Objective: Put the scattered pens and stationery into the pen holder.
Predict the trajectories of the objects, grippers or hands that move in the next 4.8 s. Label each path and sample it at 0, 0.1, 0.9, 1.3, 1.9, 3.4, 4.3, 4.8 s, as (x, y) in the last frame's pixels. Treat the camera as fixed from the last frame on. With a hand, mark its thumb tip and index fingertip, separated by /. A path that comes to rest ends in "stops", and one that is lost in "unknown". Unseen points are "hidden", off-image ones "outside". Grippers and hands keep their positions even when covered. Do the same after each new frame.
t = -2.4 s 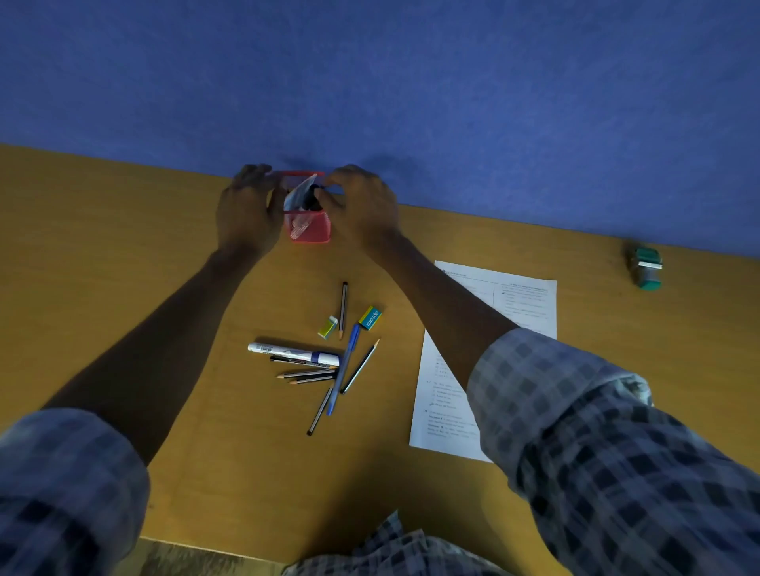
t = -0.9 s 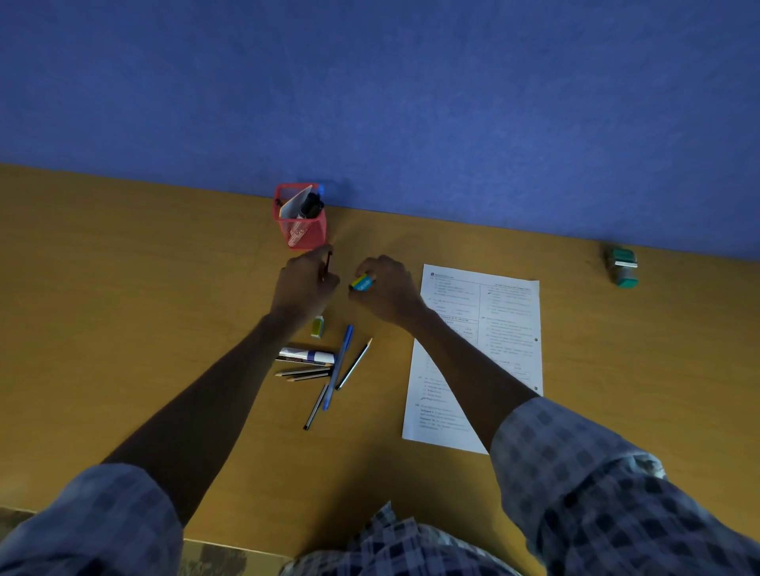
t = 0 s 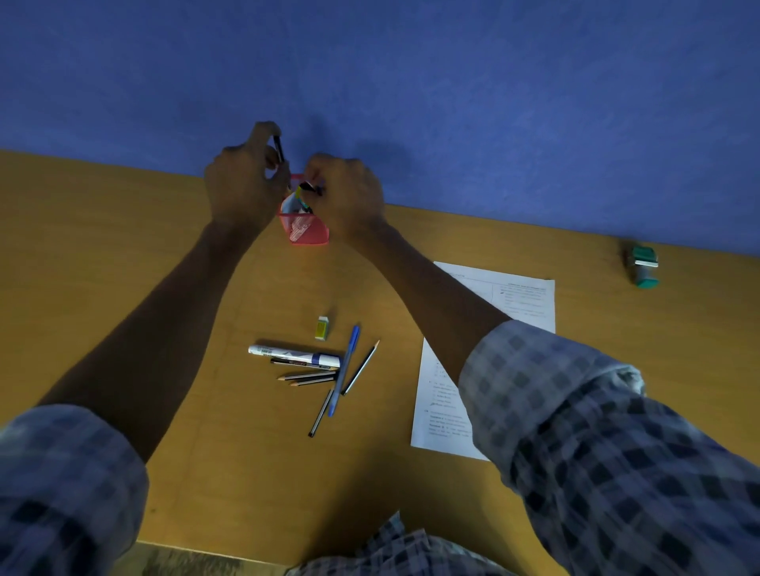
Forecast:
dark pencil: (280, 152) (282, 160) (290, 189) (290, 189) (290, 189) hidden hidden hidden
small white eraser in green sleeve: (323, 327) (323, 327) (323, 327) (323, 327) (318, 323) (284, 162) (296, 199) (291, 205)
blue ballpoint pen: (344, 369) (344, 369) (344, 369) (344, 369) (336, 372) (325, 172) (326, 186) (326, 186)
left hand: (280, 159)/(272, 131) (281, 164)/(273, 139) (279, 177)/(269, 164) (291, 244)/(286, 232) (325, 329)/(325, 319) (285, 169)/(286, 160) (296, 207)/(290, 207) (316, 358)/(322, 334)
right hand: (306, 186)/(312, 177) (304, 187)/(309, 181) (298, 205)/(305, 198) (336, 246)/(339, 239) (337, 320)/(353, 310) (331, 149)/(338, 149) (346, 233)/(349, 226) (359, 333)/(372, 321)

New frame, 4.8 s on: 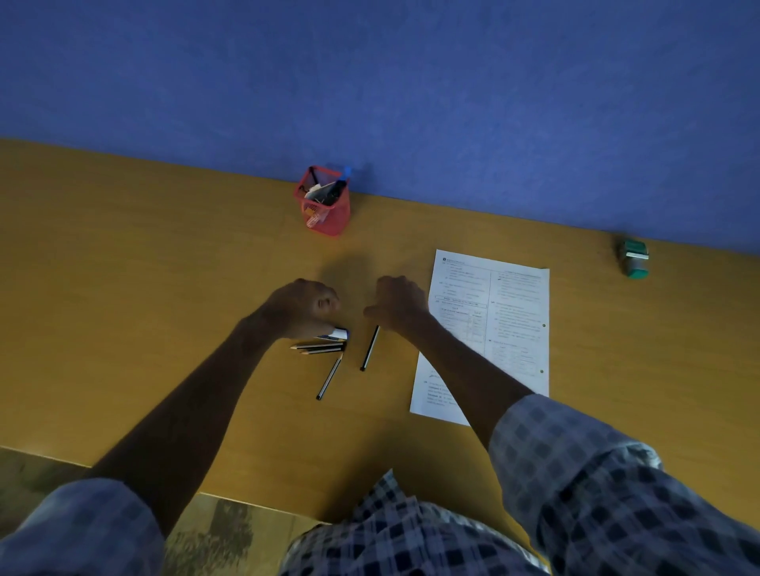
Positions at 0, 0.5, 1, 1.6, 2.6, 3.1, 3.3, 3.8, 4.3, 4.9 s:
white marker with blue cap: (321, 333) (321, 326) (297, 217) (315, 145) (322, 165) (333, 168) stops
black and silver striped pencil: (370, 344) (375, 345) (351, 232) (337, 171) (323, 180) hidden hidden hidden hidden hidden
black and silver striped pencil: (315, 335) (315, 335) (315, 335) (315, 335) (315, 335) (315, 335) (315, 335) (315, 335) (320, 334) (334, 315)
left hand: (330, 329)/(335, 309) (332, 331)/(337, 322) (304, 204)/(308, 183) (313, 133)/(307, 119) (318, 157)/(322, 158) (309, 164)/(294, 145) (301, 193)/(295, 187) (312, 316)/(317, 303) (311, 343)/(315, 334) (315, 345)/(313, 340)
right hand: (369, 310)/(381, 300) (373, 317)/(380, 310) (367, 211)/(370, 210) (353, 157)/(353, 157) (331, 160)/(328, 162) (339, 181)/(337, 167) (348, 212)/(346, 205) (340, 315)/(339, 308) (337, 338)/(337, 331) (350, 313)/(349, 308)

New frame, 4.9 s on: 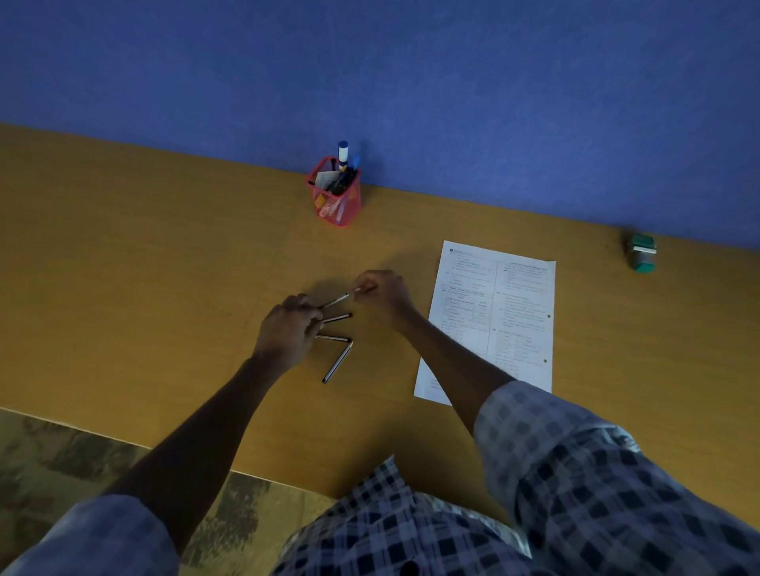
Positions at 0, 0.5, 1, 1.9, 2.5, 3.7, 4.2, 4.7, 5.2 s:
black and silver striped pencil: (338, 299) (355, 229) (355, 159) (331, 174) hidden hidden hidden hidden hidden
black and silver striped pencil: (331, 318) (324, 244) (302, 153) (321, 168) hidden hidden hidden hidden hidden
short striped pencil: (331, 337) (331, 337) (331, 337) (331, 337) (331, 337) (324, 327) (307, 226) (300, 173) (314, 147)
black and silver striped pencil: (338, 361) (338, 361) (338, 361) (338, 361) (338, 361) (328, 357) (338, 254) (352, 178) (340, 153)
left hand: (319, 327)/(317, 323) (319, 251)/(321, 248) (287, 144)/(294, 149) (322, 158)/(309, 174) (325, 240)/(323, 233) (311, 329)/(316, 324) (300, 234)/(301, 228) (291, 168)/(296, 166) (300, 139)/(307, 147)
right hand: (354, 297)/(353, 292) (380, 225)/(374, 218) (381, 149)/(377, 146) (332, 160)/(335, 156) (357, 224)/(353, 221) (341, 349)/(342, 346) (353, 253)/(351, 247) (370, 178)/(366, 171) (353, 142)/(351, 144)

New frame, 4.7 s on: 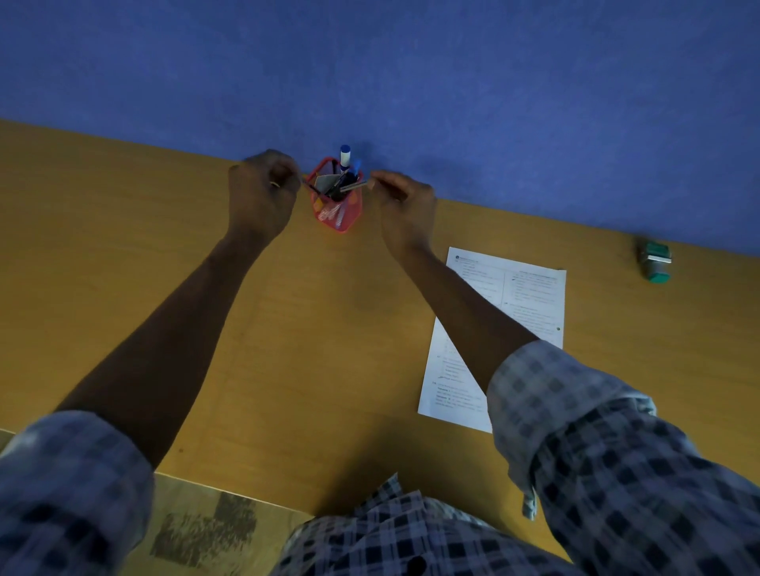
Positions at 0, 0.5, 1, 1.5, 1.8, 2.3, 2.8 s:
short striped pencil: (302, 181) (317, 151) (326, 165) hidden hidden hidden hidden
black and silver striped pencil: (357, 185) (344, 157) (336, 173) hidden hidden hidden hidden
left hand: (292, 175)/(297, 172) (301, 143)/(309, 151) (319, 162)/(314, 174) (310, 175)/(312, 177) (307, 175)/(313, 181) (316, 174)/(293, 149) (370, 204)/(362, 173)
right hand: (377, 186)/(373, 178) (358, 146)/(357, 149) (340, 159)/(348, 163) (315, 194)/(349, 176) (318, 191)/(348, 171) (338, 192)/(368, 161) (464, 224)/(473, 201)

